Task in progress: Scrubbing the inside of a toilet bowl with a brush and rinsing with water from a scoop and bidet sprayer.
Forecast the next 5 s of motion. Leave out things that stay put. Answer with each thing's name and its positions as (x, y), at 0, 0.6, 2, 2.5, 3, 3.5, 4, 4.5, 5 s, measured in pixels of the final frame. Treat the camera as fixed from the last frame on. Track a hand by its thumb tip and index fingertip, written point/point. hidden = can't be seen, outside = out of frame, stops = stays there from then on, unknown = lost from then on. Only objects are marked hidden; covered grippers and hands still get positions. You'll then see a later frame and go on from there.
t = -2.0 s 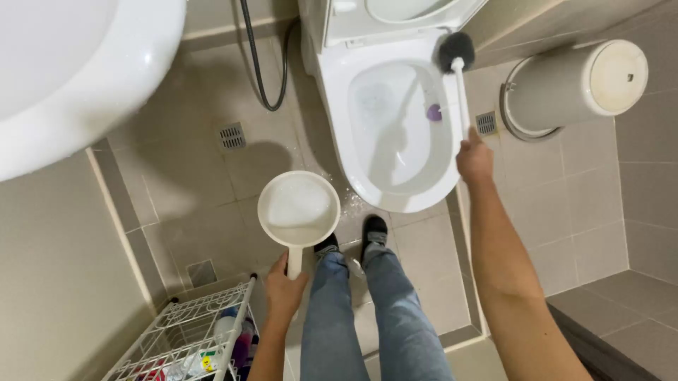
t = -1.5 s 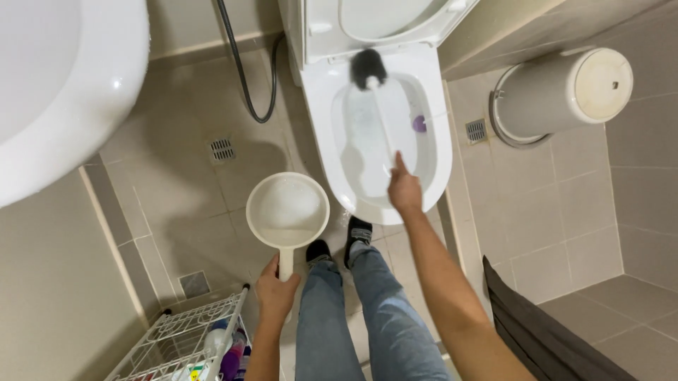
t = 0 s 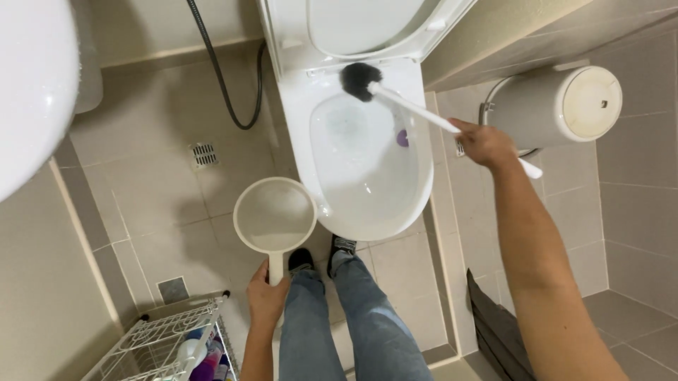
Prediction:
toilet brush with white handle and black bristles: (432, 117) (432, 108) (417, 139) (391, 148) (339, 179) (342, 186) (343, 188) (349, 189) (340, 197)
cream plastic water scoop: (274, 219) (291, 202) (296, 197) (288, 198) (252, 197) (285, 141) (295, 120) (305, 121) (304, 120)
left hand: (285, 279)/(269, 258) (305, 262)/(288, 243) (310, 257)/(293, 236) (299, 257)/(279, 237) (261, 254)/(240, 234) (277, 206)/(264, 180) (282, 180)/(276, 156) (289, 179)/(286, 157) (291, 178)/(287, 155)
right hand: (458, 135)/(454, 125) (460, 122)/(452, 112) (440, 163)/(439, 155) (398, 188)/(403, 178) (350, 224)/(353, 211) (350, 238)/(355, 220) (350, 241)/(355, 220) (354, 240)/(359, 219) (346, 246)/(352, 224)

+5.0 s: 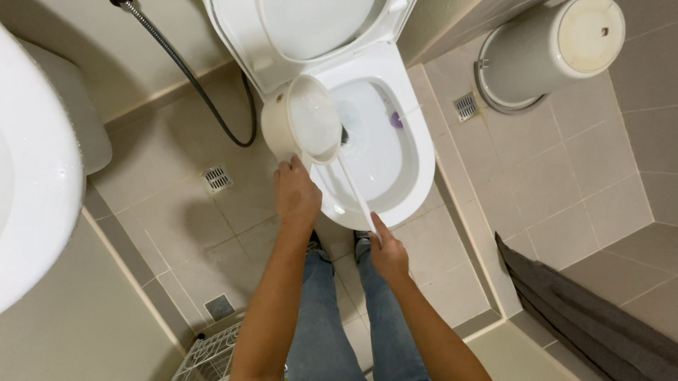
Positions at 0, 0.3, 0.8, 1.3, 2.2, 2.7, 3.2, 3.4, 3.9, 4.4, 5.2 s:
toilet brush with white handle and black bristles: (355, 190) (364, 185) (354, 146) (357, 136) (347, 148) (345, 146) (312, 172) (346, 152) (314, 171) (319, 166) (324, 165)
cream plastic water scoop: (303, 125) (301, 129) (272, 181) (246, 198) (249, 195) (246, 194) (242, 197) (241, 196) (235, 203) (244, 202) (248, 203)
left hand: (303, 183)/(295, 162) (302, 187)/(291, 166) (285, 234)/(267, 219) (264, 252)/(245, 239) (266, 253)/(247, 237) (263, 254)/(244, 238) (260, 255)/(241, 239) (258, 256)/(240, 240) (254, 261)/(234, 246) (262, 263)/(242, 246) (265, 262)/(246, 246)
right hand: (371, 237)/(372, 214) (377, 235)/(379, 213) (354, 173)/(361, 163) (358, 158)/(364, 148) (344, 171)/(352, 162) (342, 167)/(352, 159) (310, 200)/(320, 187) (343, 178)/(353, 167) (311, 200)/(322, 186) (316, 197)/(328, 181) (322, 198)/(331, 183)

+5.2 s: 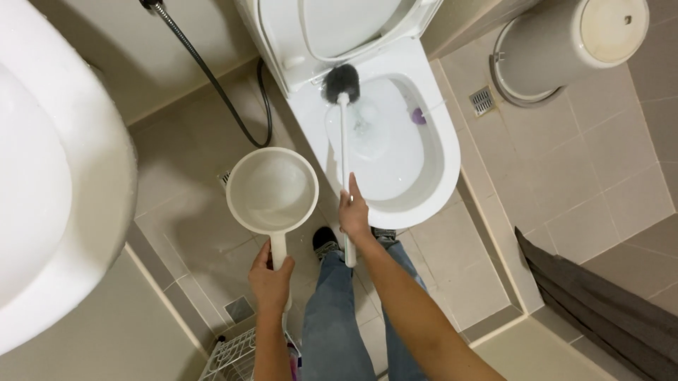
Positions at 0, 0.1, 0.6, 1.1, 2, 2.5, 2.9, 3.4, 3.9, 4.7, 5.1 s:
toilet brush with white handle and black bristles: (345, 159) (353, 160) (351, 157) (374, 149) (426, 101) (395, 115) (465, 102) (442, 126) (442, 121) outside (522, 13)
cream plastic water scoop: (272, 196) (273, 196) (268, 200) (273, 198) (284, 199) (307, 190) (315, 189) (319, 185) (293, 198) (254, 189) (259, 196)
white toilet seat: (351, 28) (351, 28) (351, 28) (351, 28) (351, 28) (351, 28) (351, 28) (351, 28) (351, 28) outside (396, 33)
left hand: (291, 255)/(271, 240) (290, 256)/(271, 241) (287, 260)/(266, 245) (290, 258)/(270, 242) (303, 261)/(282, 243) (326, 243)/(305, 231) (336, 242)/(313, 231) (339, 241)/(317, 228) (315, 258)/(296, 240) (272, 252)/(254, 234) (274, 261)/(259, 240)
right hand: (344, 191)/(352, 176) (354, 189)/(362, 172) (348, 190)/(357, 170) (396, 175)/(387, 157) (456, 113)/(439, 99) (434, 132)/(405, 117) (496, 122)/(475, 106) (463, 152)/(453, 133) (400, 189)/(396, 201) outside (400, 62)/(397, 76)

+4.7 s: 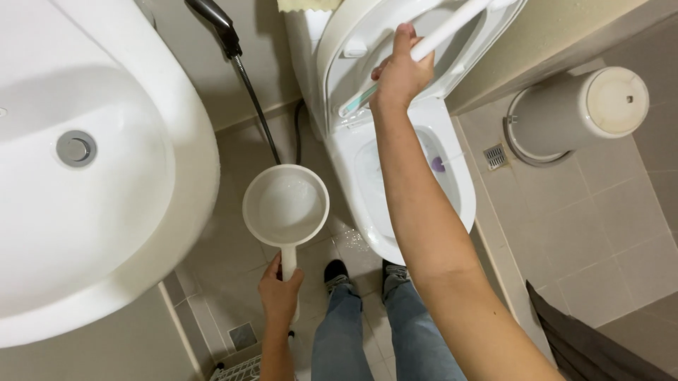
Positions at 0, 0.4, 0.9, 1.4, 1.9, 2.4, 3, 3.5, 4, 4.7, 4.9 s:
toilet brush with white handle and black bristles: (453, 23) (547, 84) (553, 154) (438, 84) (418, 48) (364, 132) (359, 135) (359, 153) (365, 147) (382, 131) (384, 147)
cream plastic water scoop: (286, 211) (290, 217) (294, 224) (293, 229) (290, 227) (293, 222) (298, 214) (303, 208) (300, 211) stops
white toilet seat: (411, 44) (441, 89) (445, 114) (417, 77) (413, 57) (411, 49) stops
left hand: (299, 272)/(281, 254) (300, 281)/(285, 260) (306, 289)/(287, 268) (303, 294)/(284, 274) (302, 293)/(283, 273) (306, 289)/(286, 270) (310, 282)/(290, 261) (315, 276)/(297, 254) (314, 277)/(295, 256) (306, 288)/(288, 263) (306, 287)/(294, 259)
right hand: (407, 28)/(405, 49) (441, 111)/(437, 122) (498, 183)/(467, 191) (428, 94)/(406, 73) (406, 64)/(383, 49) (369, 203)/(359, 212) (370, 203)/(369, 206) (371, 214)/(376, 219) (373, 213)/(371, 219) (390, 202)/(397, 200) (400, 208)/(405, 212)

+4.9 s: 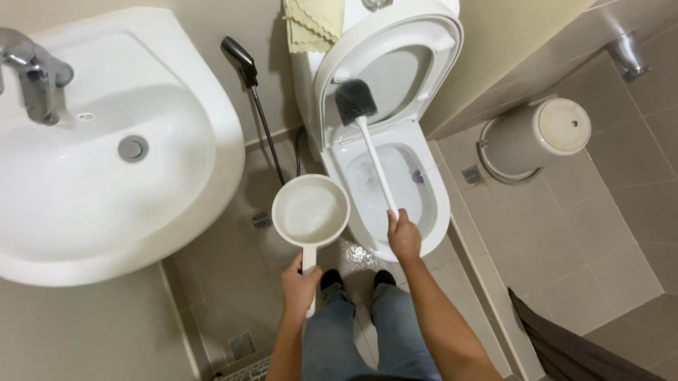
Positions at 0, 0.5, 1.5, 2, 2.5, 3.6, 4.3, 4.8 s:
toilet brush with white handle and black bristles: (377, 164) (391, 151) (428, 135) (401, 156) (397, 162) (400, 169) (403, 159) (403, 172)
cream plastic water scoop: (310, 216) (307, 209) (317, 206) stops
left hand: (318, 272)/(307, 252) (322, 264)/(306, 246) (338, 257)/(317, 244) stops
right hand: (391, 211)/(396, 216) (419, 201)/(414, 181) (461, 180)/(457, 162) (431, 198)/(426, 181) (425, 200)/(420, 183) (428, 203)/(422, 186) (433, 198)/(428, 182) (429, 199)/(416, 184)

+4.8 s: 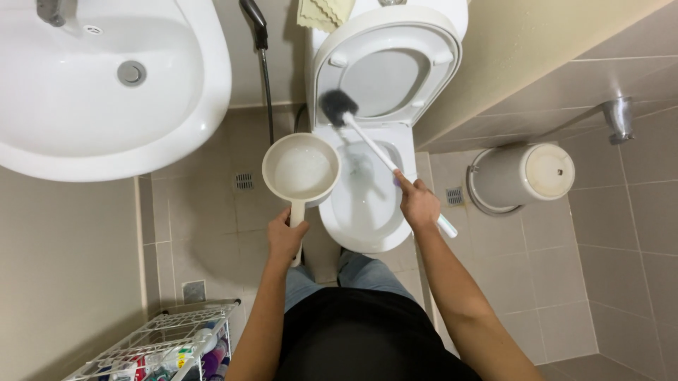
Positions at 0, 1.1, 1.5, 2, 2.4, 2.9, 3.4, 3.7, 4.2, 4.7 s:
toilet brush with white handle and black bristles: (386, 159) (452, 118) (423, 121) (408, 122) (444, 132) (392, 123) (433, 146) (425, 171) (427, 153) (414, 161)
cream plastic water scoop: (301, 173) (302, 170) (317, 168) (317, 170) (318, 170) (326, 170) (317, 175) (320, 173) (329, 172) (334, 171)
left hand: (308, 222)/(293, 208) (308, 220)/(294, 206) (317, 218)/(304, 202) (318, 222)/(305, 206) (320, 220)/(307, 205) (328, 221)/(314, 206) (320, 225)/(305, 210) (322, 222)/(306, 207) (329, 222)/(315, 206) (335, 220)/(320, 204)
right hand: (404, 189)/(394, 172) (473, 167)/(472, 147) (444, 166)/(441, 148) (407, 177)/(416, 158) (447, 177)/(451, 164) (404, 177)/(408, 160) (430, 182)/(434, 172) (425, 192)/(424, 185) (424, 176)/(428, 168) (418, 171)/(408, 175)

